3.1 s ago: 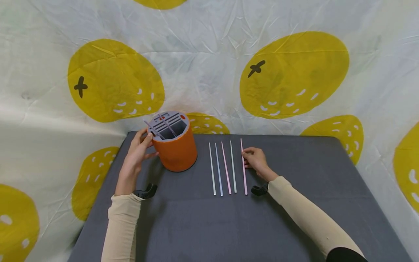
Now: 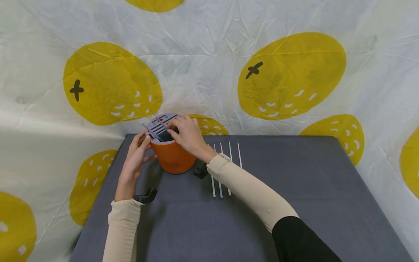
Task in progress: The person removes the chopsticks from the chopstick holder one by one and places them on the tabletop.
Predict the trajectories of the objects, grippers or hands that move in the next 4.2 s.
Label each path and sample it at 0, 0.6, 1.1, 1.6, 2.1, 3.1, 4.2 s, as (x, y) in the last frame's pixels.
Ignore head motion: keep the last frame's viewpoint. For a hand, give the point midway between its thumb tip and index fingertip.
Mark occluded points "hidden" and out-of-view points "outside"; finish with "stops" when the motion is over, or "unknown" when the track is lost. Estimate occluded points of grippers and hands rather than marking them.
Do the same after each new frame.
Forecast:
purple chopstick: (166, 127) (173, 127) (197, 108) (225, 136) (247, 152) (254, 168) (252, 169)
right hand: (170, 130) (176, 121) (204, 102) (234, 114) (251, 135) (257, 157) (246, 151)

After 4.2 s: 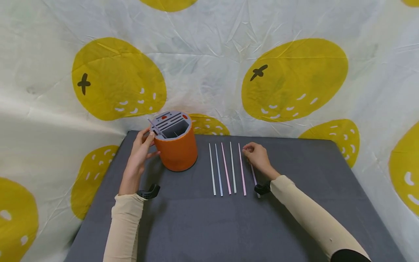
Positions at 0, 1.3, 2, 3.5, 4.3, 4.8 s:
light blue chopstick: hidden (159, 131) (159, 130) (222, 116) (253, 155) (261, 164)
right hand: (248, 150) (165, 132) (164, 132) (225, 107) (253, 141) (260, 152)

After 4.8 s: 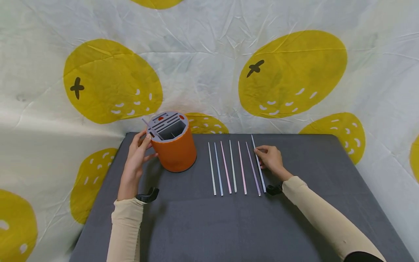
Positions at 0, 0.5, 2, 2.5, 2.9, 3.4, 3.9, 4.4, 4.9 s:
purple chopstick: (153, 130) (153, 130) (153, 130) (153, 130) (153, 130) (153, 130) (157, 129) (178, 111) (209, 111)
right hand: (259, 150) (261, 152) (231, 141) (193, 129) (167, 130) (158, 135) (160, 132) (182, 106) (217, 100)

